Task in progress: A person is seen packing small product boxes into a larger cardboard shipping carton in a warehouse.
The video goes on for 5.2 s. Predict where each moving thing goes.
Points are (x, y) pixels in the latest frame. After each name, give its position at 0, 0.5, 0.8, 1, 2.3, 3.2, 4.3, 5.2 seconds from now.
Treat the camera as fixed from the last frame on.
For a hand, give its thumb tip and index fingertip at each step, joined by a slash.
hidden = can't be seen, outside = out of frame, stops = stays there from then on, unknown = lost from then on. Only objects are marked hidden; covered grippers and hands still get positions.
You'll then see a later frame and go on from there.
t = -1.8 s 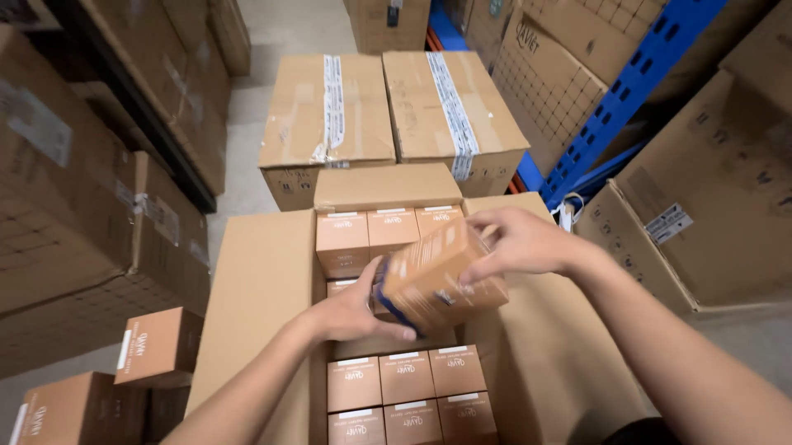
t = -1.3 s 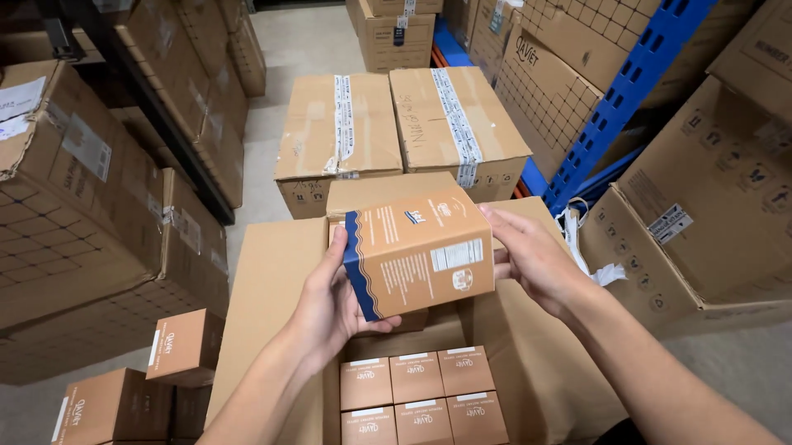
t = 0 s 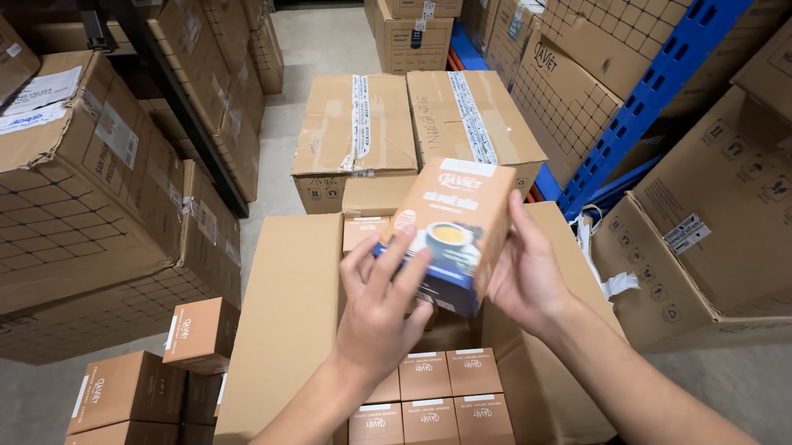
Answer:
orange coffee box: (447, 232) (446, 251) (442, 239) (439, 261) (494, 268) (462, 331) stops
orange coffee box: (417, 315) (417, 315) (417, 315) (417, 310) (415, 273) (380, 246) (410, 243) (421, 295)
left hand: (408, 287)/(426, 254) (429, 312)/(419, 237) (406, 272)/(389, 230) (452, 316)/(416, 267) (402, 304)/(399, 257) (323, 239)/(344, 215) (352, 239)/(424, 296) (371, 302)/(342, 221)
right hand: (513, 192)/(449, 202) (483, 211)/(444, 227) (486, 258)/(471, 169) (458, 291)/(455, 207) (504, 282)/(473, 239) (403, 291)/(381, 256) (494, 208)/(469, 186) (431, 323)/(412, 264)

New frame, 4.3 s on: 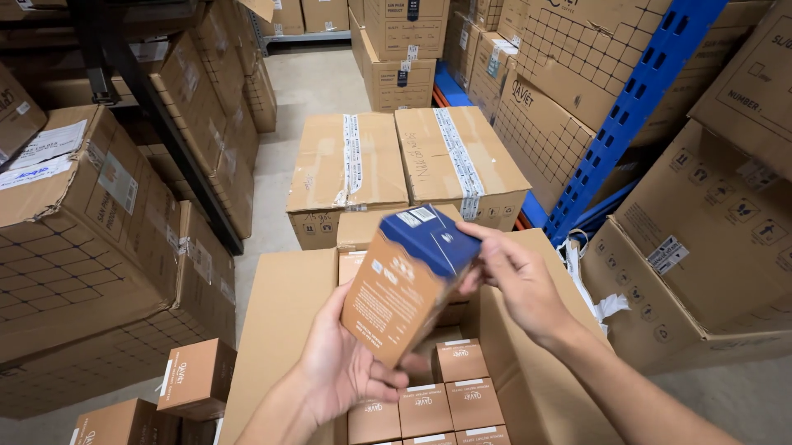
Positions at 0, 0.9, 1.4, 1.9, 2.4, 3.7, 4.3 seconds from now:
orange coffee box: (408, 282) (419, 329) (410, 343) (412, 365) stops
orange coffee box: (367, 340) (367, 340) (367, 340) (367, 340) (367, 318) (414, 297) (404, 298)
left hand: (353, 280)/(424, 332) (372, 340)/(341, 261) (350, 313)/(317, 255) (341, 311)/(306, 263) (339, 308)/(302, 258) (337, 265)/(419, 310) (339, 274)/(374, 277)
right hand: (486, 246)/(460, 225) (431, 357)/(410, 298) (415, 360)/(398, 313) (382, 353)/(391, 329) (381, 340)/(379, 299) (489, 266)/(455, 275) (478, 257)/(448, 269)

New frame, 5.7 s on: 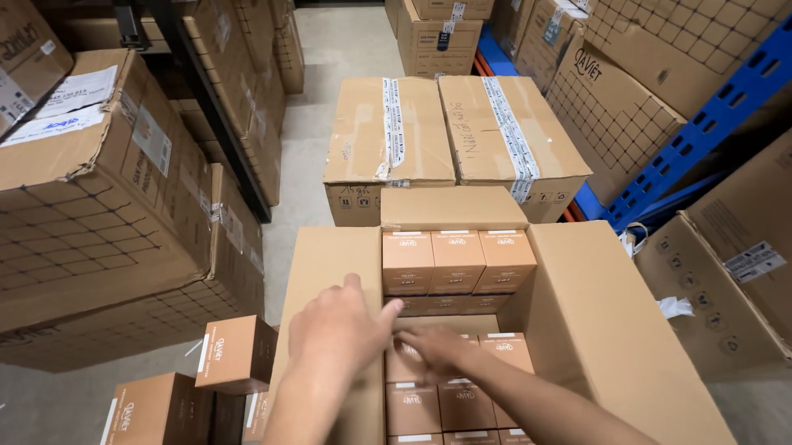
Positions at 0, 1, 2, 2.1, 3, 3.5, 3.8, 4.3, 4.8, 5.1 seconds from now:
orange coffee box: (407, 360) (405, 407) stops
row of three orange coffee boxes: (458, 258) (462, 263) (459, 356) stops
orange coffee box: (490, 303) (490, 303) (490, 303) (500, 269) (491, 275) (511, 274) (569, 252) (694, 241) (567, 311) (522, 300)
orange coffee box: (449, 304) (449, 304) (449, 304) (456, 277) (449, 291) (457, 286) (477, 280) (497, 363) (479, 371) (479, 371)
orange coffee box: (411, 305) (411, 305) (411, 305) (415, 276) (403, 295) (405, 285) (413, 279) (433, 365) (422, 371) (422, 371)
left hand: (397, 302)/(352, 288) (443, 298)/(446, 241) (480, 352)/(452, 315) (463, 305)/(439, 268) (440, 322)/(441, 281) (445, 311)/(437, 268) (453, 316)/(453, 256) (521, 394)/(475, 304) (423, 267)/(456, 234) (426, 259)/(439, 246)
right hand: (417, 387)/(396, 338) (472, 289)/(469, 247) (482, 353)/(467, 314) (470, 306)/(473, 271) (490, 313)/(472, 288) (498, 293)/(484, 264) (568, 272)/(548, 240) (665, 238)/(619, 221) (571, 337)/(562, 330) (551, 323)/(548, 312)

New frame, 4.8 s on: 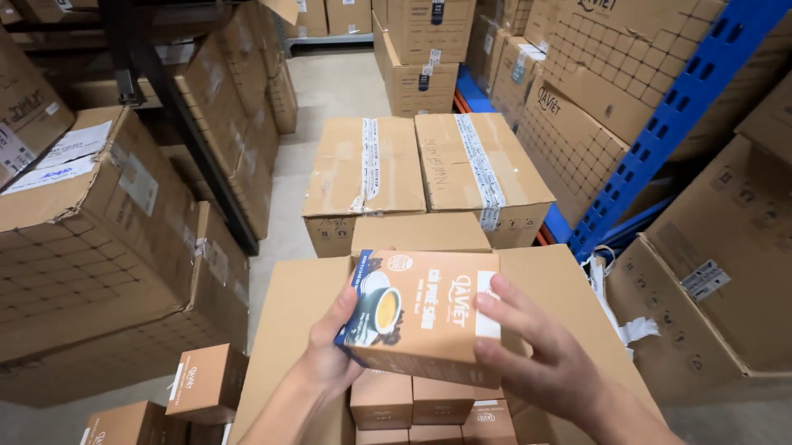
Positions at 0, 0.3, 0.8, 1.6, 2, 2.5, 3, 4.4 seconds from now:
orange coffee box: (423, 315) (416, 314) (451, 320) (459, 336) (465, 347) stops
orange coffee box: (442, 398) (442, 398) (442, 398) (457, 353) (471, 281) (475, 283) (451, 306) (422, 345)
left hand: (352, 289)/(394, 260) (365, 283)/(383, 271) (362, 262)/(362, 285) (385, 324)/(360, 315) (396, 285)/(403, 240) (358, 334)/(422, 251) (365, 282)/(371, 242) (322, 246)/(348, 262)
right hand: (492, 349)/(475, 342) (475, 337)/(467, 326) (461, 327)/(441, 285) (464, 374)/(451, 324) (516, 256)/(489, 256) (510, 263)/(469, 284) (506, 322)/(499, 223) (376, 424)/(354, 345)

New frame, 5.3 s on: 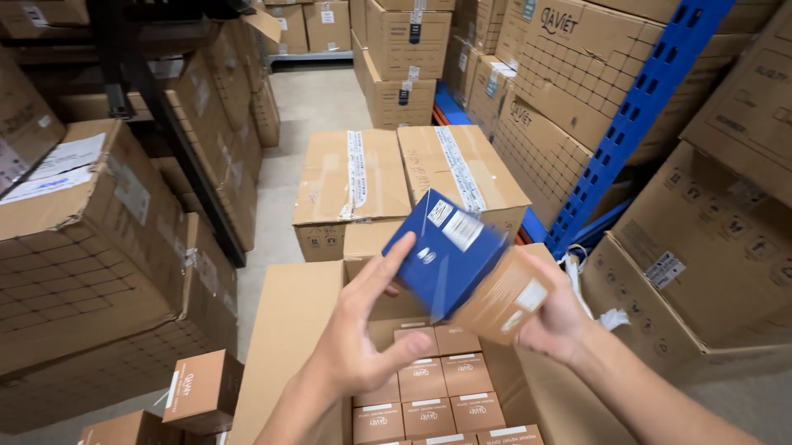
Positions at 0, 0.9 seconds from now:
orange coffee box: (464, 268) (424, 295)
left hand: (428, 337)/(410, 236) (319, 247)/(380, 243)
right hand: (512, 248)/(466, 254) (458, 335)/(473, 251)

